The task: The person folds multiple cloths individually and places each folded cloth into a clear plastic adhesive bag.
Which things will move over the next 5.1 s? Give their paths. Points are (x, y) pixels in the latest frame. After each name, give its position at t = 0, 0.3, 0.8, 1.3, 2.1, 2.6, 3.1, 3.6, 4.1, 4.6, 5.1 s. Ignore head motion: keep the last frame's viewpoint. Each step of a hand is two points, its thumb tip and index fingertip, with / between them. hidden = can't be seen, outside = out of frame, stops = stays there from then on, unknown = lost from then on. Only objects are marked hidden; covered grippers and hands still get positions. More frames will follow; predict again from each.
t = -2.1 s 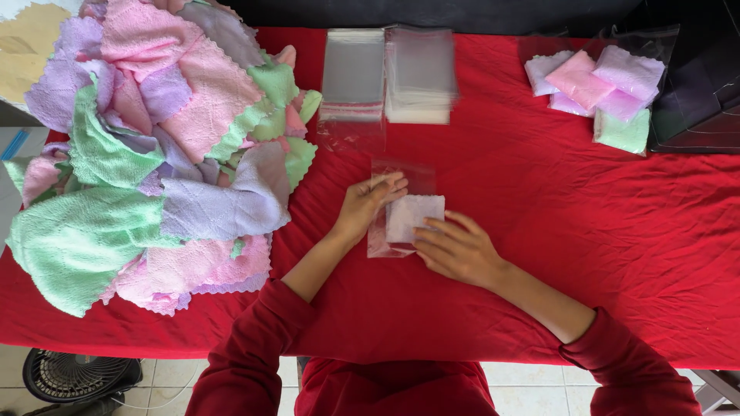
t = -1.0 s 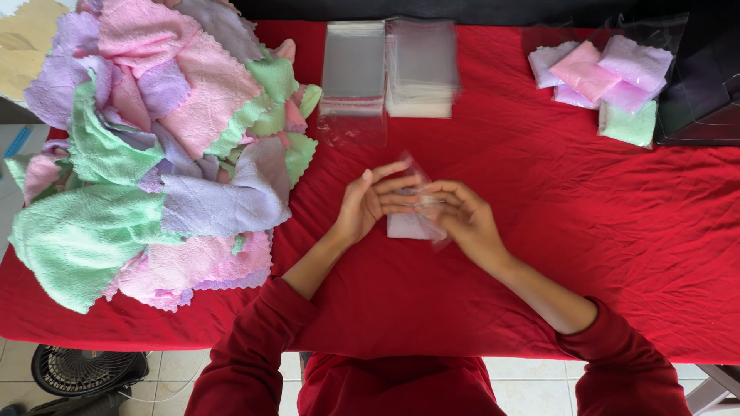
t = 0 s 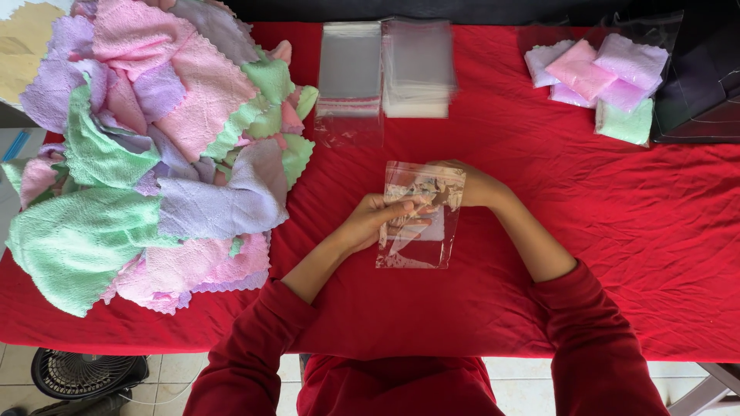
folded lavender cloth with green edge: (419, 222) (424, 215) (461, 144) (444, 172) (446, 198) (448, 184) (449, 179) (434, 182) stops
clear plastic adhesive bag: (419, 215) (423, 220) (423, 219) (416, 232) (411, 236) (417, 231) (412, 222) (406, 221) (410, 222) (413, 220) (408, 216)
left hand: (415, 206)/(426, 198) (418, 214)/(432, 206) (416, 213)/(427, 193) (418, 214)/(429, 189) (429, 218)/(437, 179) (431, 223)/(436, 182) (430, 208)/(436, 196) (425, 188)/(437, 181) (414, 173)/(428, 169) (427, 194)/(434, 163) (420, 187)/(430, 162)
right hand: (420, 201)/(414, 178) (430, 219)/(421, 201) (466, 152)/(500, 88) (457, 180)/(460, 116) (442, 195)/(435, 156) (445, 187)/(444, 140) (448, 172)/(448, 134) (435, 202)/(436, 136) (438, 201)/(436, 139) (425, 195)/(429, 149) (429, 195)/(433, 146)

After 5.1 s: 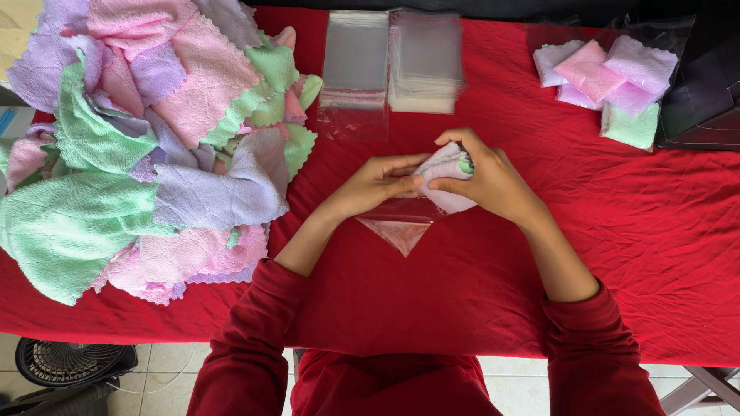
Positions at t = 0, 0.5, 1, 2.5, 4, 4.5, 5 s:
folded lavender cloth with green edge: (446, 178) (437, 181) (466, 176) (422, 170) (426, 169) (428, 173) (414, 147)
clear plastic adhesive bag: (410, 208) (404, 206) (408, 186) (411, 156) (425, 172) (435, 179) (428, 133)
left hand: (425, 179)/(435, 154) (427, 181)/(433, 158) (377, 129)/(409, 123) (419, 165)/(439, 166) (424, 171)/(439, 170) (391, 136)/(428, 146) (405, 166)/(396, 142)
right hand: (433, 188)/(439, 138) (439, 186)/(442, 133) (473, 176)/(467, 163) (430, 207)/(425, 194) (438, 198)/(430, 183) (450, 195)/(441, 188) (480, 170)/(502, 144)

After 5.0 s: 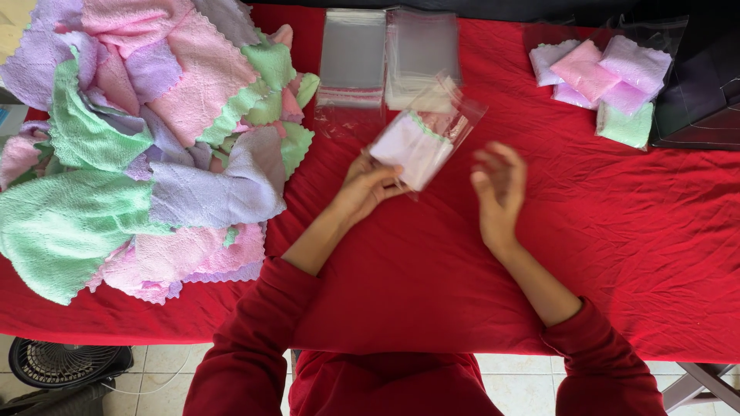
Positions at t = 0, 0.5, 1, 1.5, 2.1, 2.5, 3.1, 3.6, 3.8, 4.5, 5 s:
folded lavender cloth with green edge: (410, 150) (433, 199) (429, 187) (489, 140) (547, 77) (546, 71) stops
clear plastic adhesive bag: (424, 136) (440, 180) (435, 164) (484, 116) (548, 62) stops
pink scalloped cloth: (133, 21) (133, 21) (133, 21) (133, 21) (133, 21) (133, 21) (117, 2) (110, 8) (201, 63) (412, 213) (411, 212)
left hand: (402, 169)/(393, 145) (423, 179)/(426, 165) (415, 171)/(416, 154) (402, 161)/(421, 161) (404, 167)/(422, 170) (421, 194)/(428, 190) (145, 2)/(143, 1) outside outside (337, 225)/(338, 217) (346, 207)/(342, 191)
right hand: (476, 172)/(498, 147) (451, 179)/(448, 177) (444, 182)/(441, 170) (512, 127)/(508, 116) (528, 109)/(545, 80) (497, 141)/(497, 122) (433, 223)/(438, 182) (429, 223)/(434, 182) (430, 220)/(434, 182) (451, 217)/(452, 204) (474, 218)/(477, 225)

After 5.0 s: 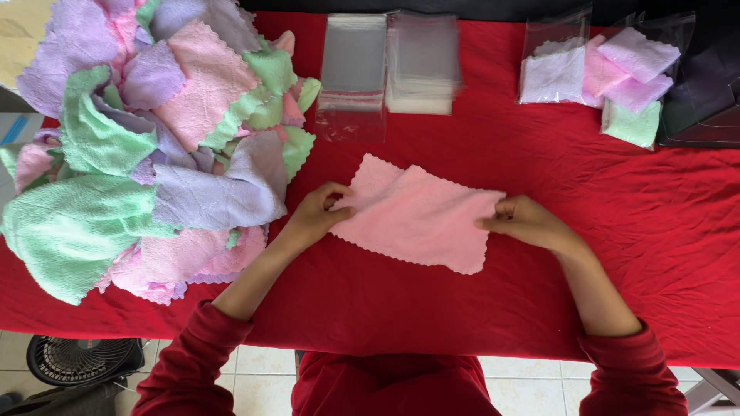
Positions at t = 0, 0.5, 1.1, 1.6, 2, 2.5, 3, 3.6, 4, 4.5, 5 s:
pink scalloped cloth: (419, 215) (429, 211) (422, 221) (422, 221) (422, 221) (445, 223) (453, 225) (435, 226) (422, 223) (426, 200) (426, 200)
left hand: (354, 209)/(351, 193) (354, 231)/(355, 186) (349, 234)/(348, 193) (402, 218)/(394, 179) (362, 218)/(333, 213) (432, 222)/(422, 206) (448, 221)/(440, 214) (425, 211)/(430, 190) (409, 185)/(404, 182) (418, 199)/(424, 188) (405, 243)/(420, 228)
right hand: (483, 221)/(486, 228) (494, 203)/(501, 194) (501, 224)/(512, 202) (439, 225)/(446, 188) (451, 220)/(465, 184) (450, 224)/(463, 187) (472, 220)/(486, 189) (442, 215)/(447, 199) (409, 248)/(404, 222) (454, 273)/(431, 262) (447, 267)/(433, 259)

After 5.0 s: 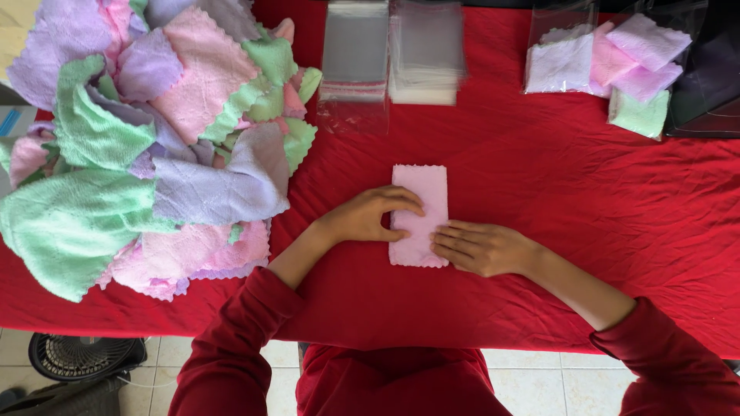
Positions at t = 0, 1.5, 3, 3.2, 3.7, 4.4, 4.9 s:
pink scalloped cloth: (419, 215) (419, 215) (419, 215) (419, 215) (419, 215) (430, 199) (521, 68)
clear plastic adhesive bag: hidden (430, 42) (438, 163) (433, 176) (410, 160) (431, 181) (432, 183)
left hand: (406, 232)/(422, 217) (440, 202)/(453, 175) (420, 170)/(432, 146) (390, 151)/(394, 126) (394, 150)/(417, 152) (418, 174)/(438, 171) (425, 181)/(442, 173)
right hand: (449, 256)/(434, 248) (468, 62)/(472, 60) (410, 220)/(436, 167) (446, 199)/(448, 160) (456, 153)/(442, 144) (431, 200)/(422, 180) (514, 84)/(523, 64)

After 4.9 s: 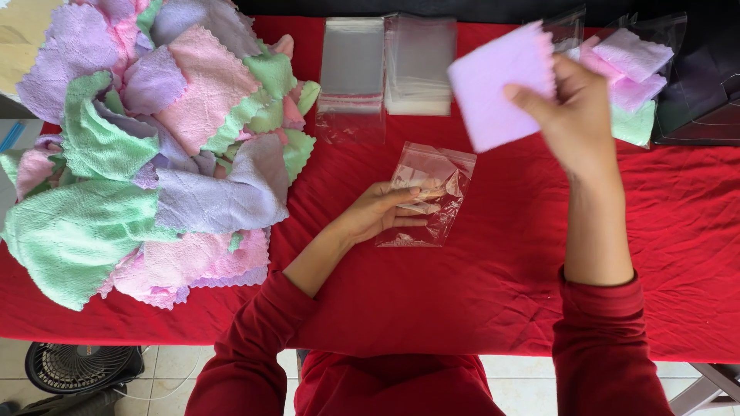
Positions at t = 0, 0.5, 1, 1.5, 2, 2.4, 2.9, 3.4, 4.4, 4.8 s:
pink scalloped cloth: (503, 88) (455, 161) (455, 181) (453, 183) (444, 186) (434, 190) (466, 154) (419, 186) (424, 171) (426, 171)
clear plastic adhesive bag: (425, 195) (423, 211) (422, 229) (421, 222) (411, 218) (401, 217) (440, 141) (397, 160) (423, 171) (431, 180)
left hand: (418, 193)/(435, 185) (421, 196)/(437, 194) (414, 178)/(433, 187) (417, 184)/(432, 180) (417, 194)/(428, 169) (423, 201)/(428, 180) (368, 163)/(398, 131) (415, 188)/(426, 163) (433, 201)/(437, 183) (426, 191)/(431, 178)
right hand: (499, 101)/(506, 82) (456, 166)/(461, 152) (454, 184)/(468, 175) (440, 186)/(455, 176) (449, 188)/(458, 179) (443, 199)/(449, 180) (476, 162)/(466, 157) (431, 203)/(432, 192) (445, 194)/(446, 193) (445, 192)/(448, 190)

